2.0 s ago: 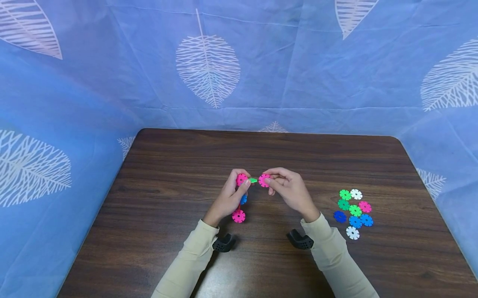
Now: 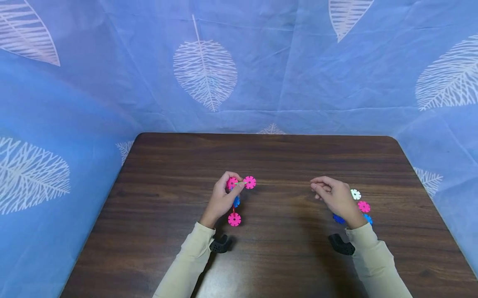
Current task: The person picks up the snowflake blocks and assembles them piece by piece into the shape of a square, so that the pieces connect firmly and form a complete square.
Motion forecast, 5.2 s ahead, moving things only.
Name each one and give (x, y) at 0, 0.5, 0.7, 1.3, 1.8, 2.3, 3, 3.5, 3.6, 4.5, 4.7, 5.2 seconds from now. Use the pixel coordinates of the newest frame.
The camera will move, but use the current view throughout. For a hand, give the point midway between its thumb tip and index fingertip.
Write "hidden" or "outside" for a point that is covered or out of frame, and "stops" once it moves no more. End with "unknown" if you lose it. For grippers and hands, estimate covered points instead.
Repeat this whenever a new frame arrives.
dark blue snowflake block: (338, 219) (338, 219) (338, 219) (340, 216) (326, 207) (291, 192) (268, 183) (265, 183) (265, 183) (265, 185) (266, 186) (259, 181)
right hand: (318, 184) (345, 212) (347, 217) (347, 219) (334, 206) (297, 193) (274, 186) (271, 186) (271, 186) (270, 185) (277, 185) (326, 184)

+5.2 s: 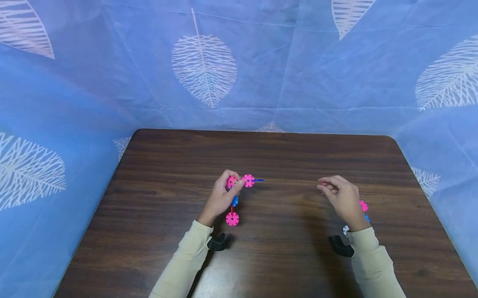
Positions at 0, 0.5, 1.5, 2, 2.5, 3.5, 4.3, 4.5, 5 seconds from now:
dark green snowflake block: (340, 204) (340, 204) (339, 203) (316, 193) (282, 186) (269, 185) (268, 185) (267, 184) (264, 173)
right hand: (325, 183) (350, 206) (347, 206) (323, 193) (289, 186) (275, 185) stops

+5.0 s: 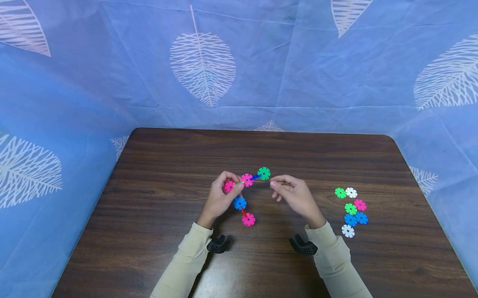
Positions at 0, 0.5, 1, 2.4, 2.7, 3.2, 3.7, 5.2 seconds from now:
multicolored snowflake block assembly: (240, 203) (247, 200) (253, 198) (247, 202) (244, 203) (243, 203) (243, 204) (247, 209)
pink snowflake block: (246, 180) (244, 176) (245, 175) (234, 184) (230, 184) (229, 184) (230, 184) (236, 186)
dark blue snowflake block: (255, 176) (251, 170) (250, 168) hidden hidden hidden hidden hidden
dark green snowflake block: (264, 173) (257, 163) (254, 160) (234, 166) (230, 166) (228, 166) (229, 166) (235, 169)
light green snowflake block: (341, 193) (341, 193) (341, 193) (341, 193) (341, 193) (342, 192) (338, 189) (248, 171)
left hand: (246, 183) (248, 176) (252, 179) (241, 174) (237, 174) (235, 172) (236, 173) (242, 166)
right hand: (276, 183) (266, 206) (264, 205) (306, 197) (342, 188) (347, 191) (341, 189) (254, 173)

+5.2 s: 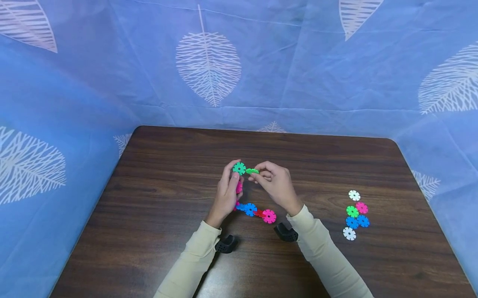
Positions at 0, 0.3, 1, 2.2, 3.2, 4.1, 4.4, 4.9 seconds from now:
light green snowflake block: (252, 171) (252, 171) (253, 174) (243, 169) (242, 168) (247, 169) stops
white snowflake block: (350, 233) (350, 233) (350, 233) (350, 233) (349, 228) (268, 173) (262, 171) (259, 171)
right hand: (258, 174) (257, 173) (257, 176) (362, 230) (355, 226) (275, 171) (269, 170) (266, 169)

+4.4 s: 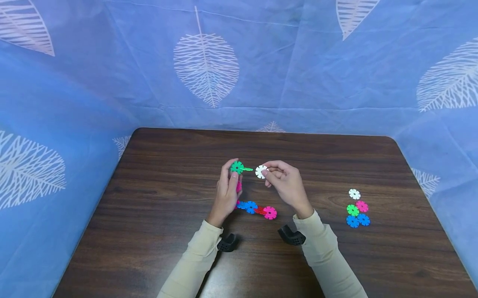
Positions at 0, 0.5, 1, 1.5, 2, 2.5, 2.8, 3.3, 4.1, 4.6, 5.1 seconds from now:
light green snowflake block: (247, 170) (249, 170) (249, 172) (246, 170) (241, 167) (241, 168) (239, 167) (237, 167) (240, 168) (243, 169) (245, 169)
white snowflake block: (261, 171) (258, 171) (258, 172) (255, 171) (251, 169) (251, 168) (248, 168) (247, 167) (249, 169) (252, 169) (254, 170)
white snowflake block: (354, 194) (354, 194) (354, 194) (354, 194) (354, 194) (354, 194) (354, 194) (356, 191) (314, 173) (283, 172) (269, 173)
right hand: (268, 170) (265, 169) (264, 170) (271, 167) (321, 175) (362, 190) (362, 195) (362, 192) (322, 170) (290, 171) (275, 174)

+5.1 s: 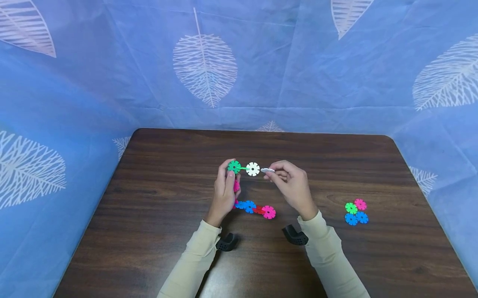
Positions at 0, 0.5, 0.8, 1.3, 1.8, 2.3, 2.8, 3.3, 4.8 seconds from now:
dark green snowflake block: (235, 167) (235, 167) (235, 167) (237, 166) (234, 169) (235, 172) (236, 171) (229, 169) (224, 169)
light green snowflake block: (243, 168) (244, 168) (244, 169) (246, 168) (242, 171) (244, 173) (245, 172) (238, 169) (233, 168)
white snowflake block: (252, 169) (254, 169) (253, 170) (254, 171) (251, 172) (253, 173) (255, 172) (247, 169) (242, 168)
white snowflake block: (267, 171) (265, 170) (265, 172) (264, 173) (261, 173) (262, 173) (265, 173) (257, 169) (253, 168)
right hand: (273, 172) (270, 173) (269, 174) (269, 175) (267, 176) (269, 175) (272, 172) (338, 173) (371, 205)

